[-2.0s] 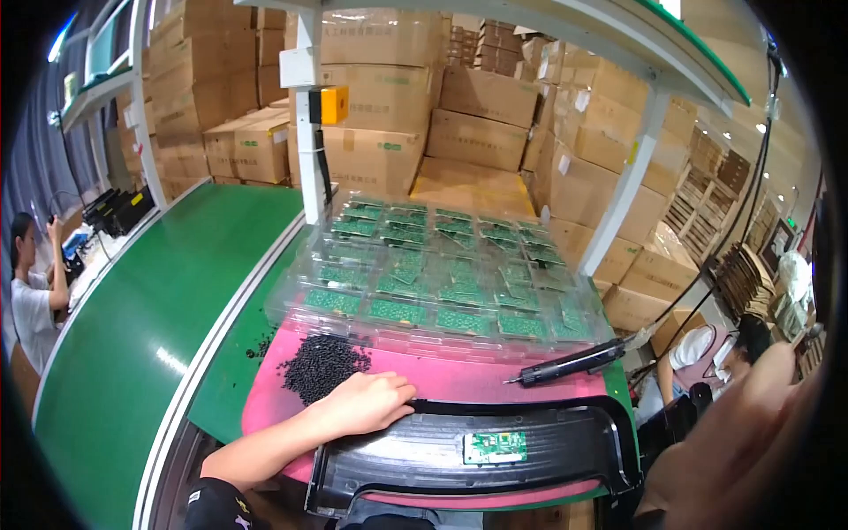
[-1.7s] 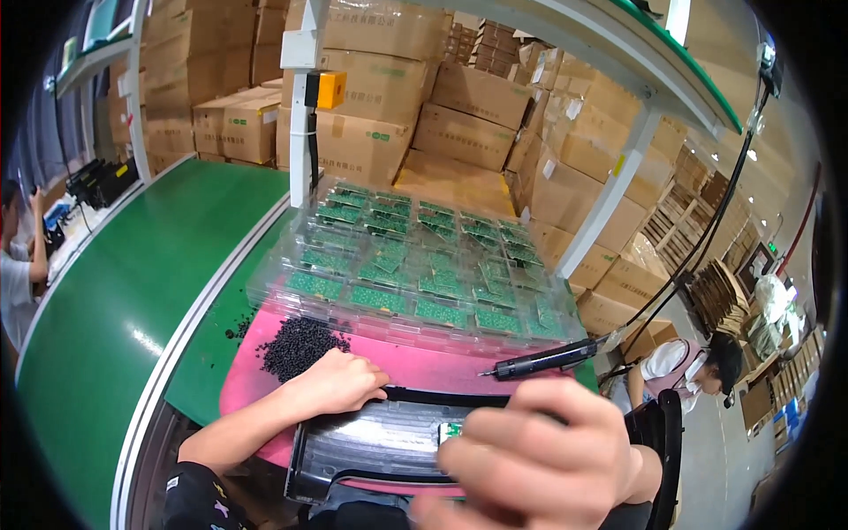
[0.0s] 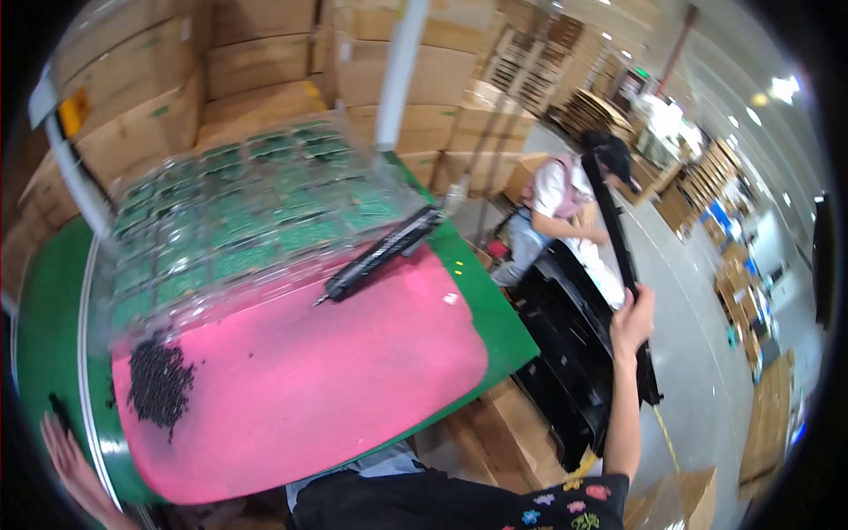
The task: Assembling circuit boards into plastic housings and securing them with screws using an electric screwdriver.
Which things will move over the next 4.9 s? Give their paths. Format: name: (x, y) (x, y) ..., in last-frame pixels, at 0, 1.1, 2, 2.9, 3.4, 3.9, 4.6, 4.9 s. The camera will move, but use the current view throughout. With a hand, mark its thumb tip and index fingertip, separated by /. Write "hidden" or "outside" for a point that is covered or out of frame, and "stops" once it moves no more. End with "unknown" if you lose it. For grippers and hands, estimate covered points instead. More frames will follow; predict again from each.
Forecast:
black plastic housing: (623, 265) (301, 404) (303, 411) stops
green circuit board: hidden hidden (237, 344) (318, 384) stops
black electric screwdriver: (382, 254) (382, 254) (382, 254) (382, 254) (382, 254) (382, 254) (402, 242) (353, 221)
right hand: (628, 290)/(634, 286) (349, 165)/(341, 148) (310, 332)/(261, 300) (369, 387)/(341, 348) (368, 383)/(339, 347) (369, 381)/(344, 343) (426, 222)/(421, 199) (357, 191)/(372, 163)

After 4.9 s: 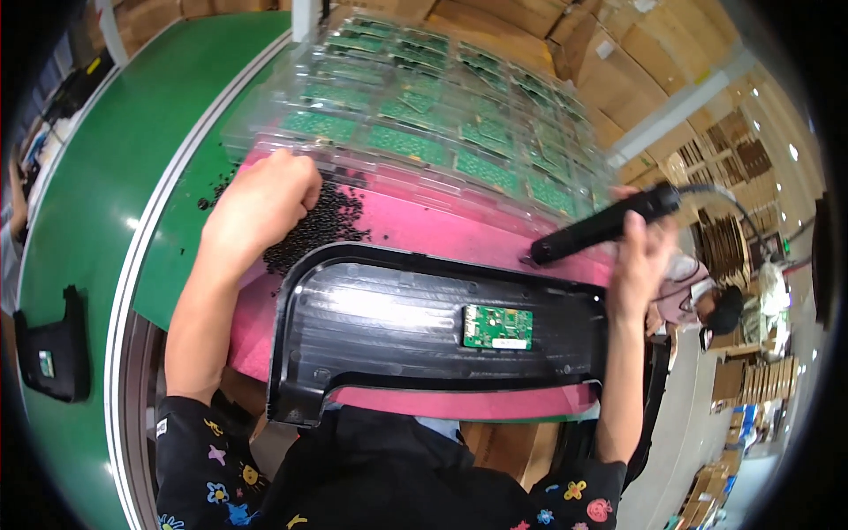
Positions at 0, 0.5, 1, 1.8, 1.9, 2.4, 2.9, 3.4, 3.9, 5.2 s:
black electric screwdriver: (604, 225) (628, 282) (651, 344) (644, 351) (644, 350) (651, 304) (642, 293) (638, 323) (633, 340) (601, 268)
left hand: (296, 210)/(303, 198) (489, 274)/(503, 256) (506, 318)/(517, 303) (509, 337)/(527, 306) (504, 337)/(527, 307) (453, 320)/(472, 311) (434, 320)/(470, 315) (451, 324)/(481, 313) (500, 338)/(518, 312) (480, 271)/(478, 257)
right hand: (641, 215)/(653, 201) (701, 268)/(678, 243) (716, 376)/(712, 340) (697, 408)/(701, 361) (700, 407)/(702, 361) (656, 302)/(647, 271) (634, 287)/(626, 267) (695, 325)/(673, 300) (700, 361)/(689, 330) (552, 275)/(553, 252)

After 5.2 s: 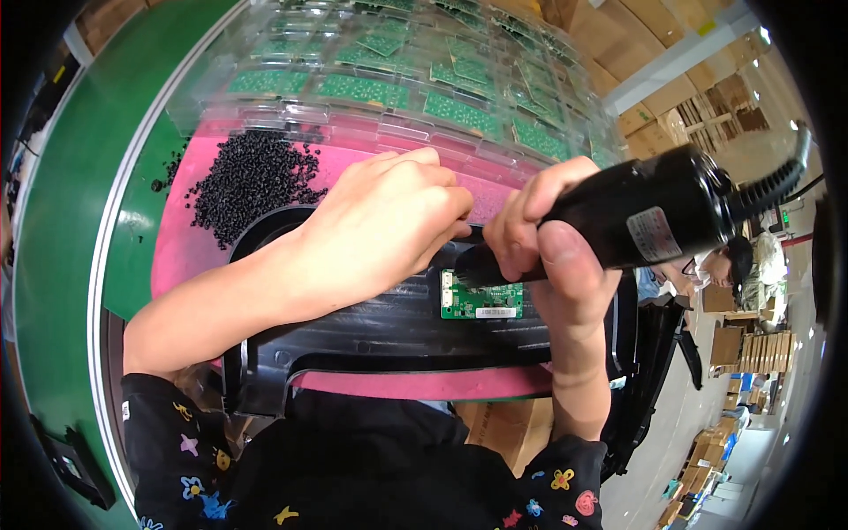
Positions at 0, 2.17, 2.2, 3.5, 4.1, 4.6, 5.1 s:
black electric screwdriver: (603, 223) (635, 339) (636, 340) (598, 315) (612, 338) (641, 349) (659, 314)
left hand: (452, 227)/(449, 211) (463, 335)/(452, 296) (463, 335)/(454, 297) (467, 273)/(473, 250) (445, 293)/(447, 274) (464, 322)/(476, 293) (429, 308)/(479, 262)
right hand: (536, 232)/(539, 201) (725, 374)/(714, 329) (726, 375)/(715, 330) (542, 366)/(529, 287) (616, 401)/(593, 312) (718, 412)/(712, 346) (676, 333)/(657, 283)

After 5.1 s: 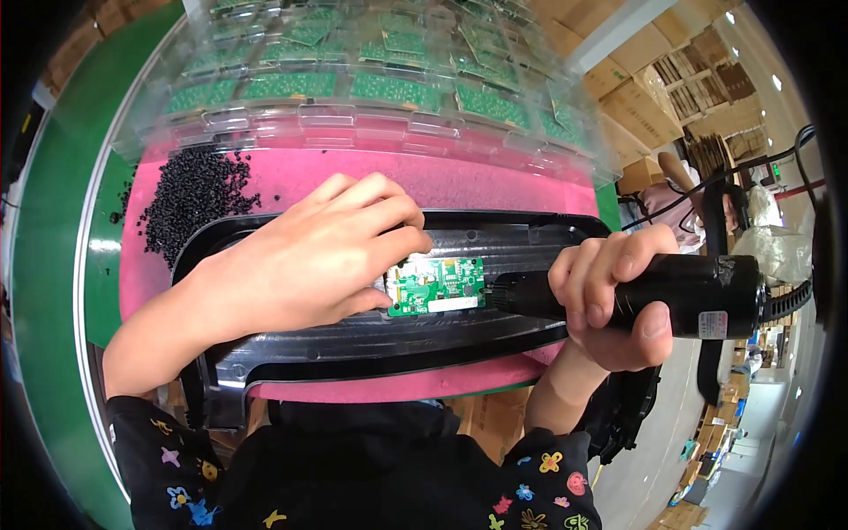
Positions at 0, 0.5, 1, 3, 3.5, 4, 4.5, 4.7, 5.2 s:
black plastic housing: hidden hidden hidden (559, 235) (381, 293) (371, 289) (394, 299) stops
green circuit board: hidden hidden hidden hidden hidden hidden (340, 167) (423, 194) (492, 218)
black electric screwdriver: (636, 294) (631, 284) (605, 184) (568, 177) stops
left hand: (375, 303)/(420, 248) (379, 301)/(415, 252) (337, 237)/(353, 177) (21, 239)/(19, 204) (306, 223)/(301, 201) (319, 218)/(323, 193) (266, 156)/(291, 109) (324, 177)/(354, 143) (419, 178)/(442, 152)
right hand: (658, 320)/(631, 256) (634, 304)/(598, 248) (656, 174)/(636, 165) (610, 348)/(615, 329) (375, 96)/(378, 77) (313, 21)/outside (418, 168)/(349, 136) (485, 232)/(431, 182) (541, 255)/(584, 207)

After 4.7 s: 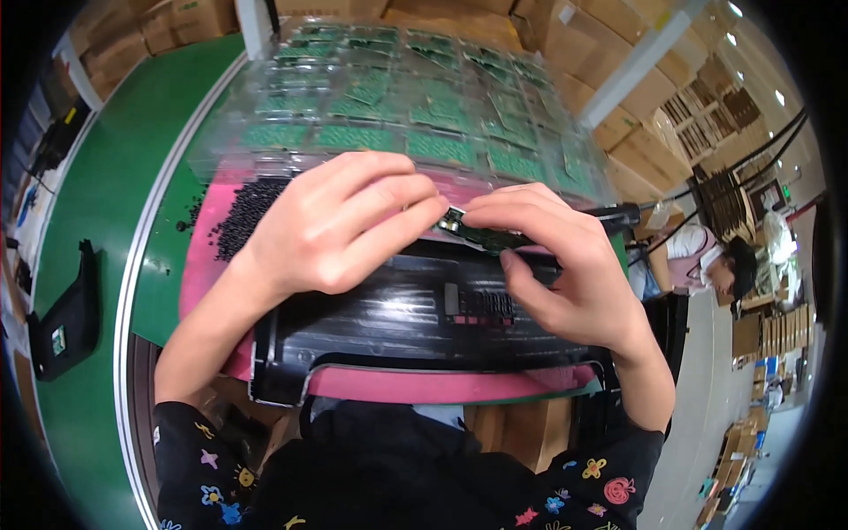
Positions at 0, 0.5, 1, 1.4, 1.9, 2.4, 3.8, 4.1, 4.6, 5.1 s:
green circuit board: (477, 231) (521, 249) (486, 305) stops
black electric screwdriver: (603, 220) (603, 220) (603, 220) (603, 220) (603, 220) (574, 221) (614, 296) (612, 308) (610, 247) (594, 238)
left hand: (403, 216)/(433, 194) (473, 220)/(490, 203) (437, 328)/(462, 280) (438, 330)/(462, 286) (437, 306)/(451, 258) (290, 227)/(303, 200) (469, 295)/(474, 290) (472, 305)/(479, 298) (437, 298)/(461, 288) (408, 310)/(460, 300)
right hand: (515, 259)/(481, 223) (556, 282)/(585, 241) (524, 334)/(527, 286) (518, 342)/(519, 294) (521, 343)/(531, 272) (615, 206)/(619, 194) (722, 350)/(697, 308) (713, 386)/(697, 323) (668, 269)/(617, 235) (642, 265)/(598, 244)

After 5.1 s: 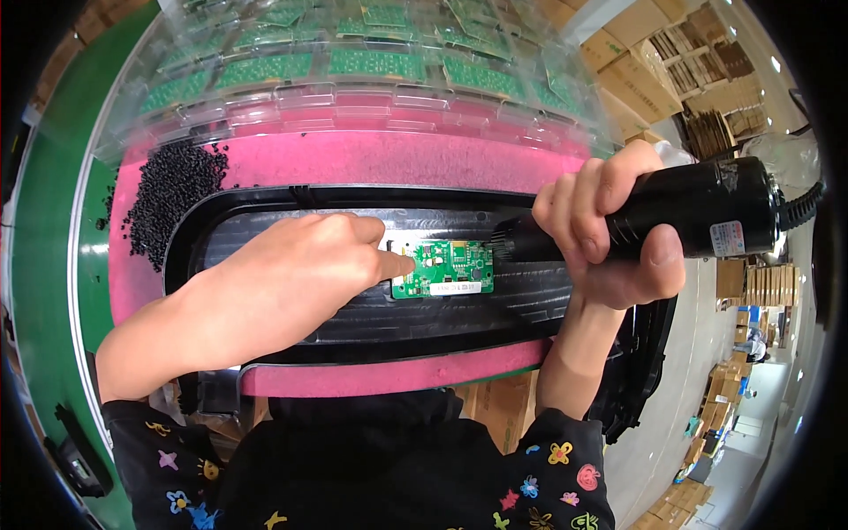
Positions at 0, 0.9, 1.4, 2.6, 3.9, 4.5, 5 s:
black electric screwdriver: (649, 216) (605, 319) (599, 321) (573, 196) (568, 318) (537, 327) (621, 339)
left hand: (344, 278)/(411, 259) (408, 289)/(434, 247) (393, 267)/(432, 254) (370, 254)/(371, 240) (391, 251)/(390, 232) (384, 256)/(401, 226) (422, 320)/(446, 267)
right hand: (681, 239)/(609, 192) (727, 401)/(707, 312) (711, 418)/(692, 318) (604, 201)/(504, 147) (613, 409)/(544, 255) (571, 445)/(503, 271) (739, 419)/(719, 326)

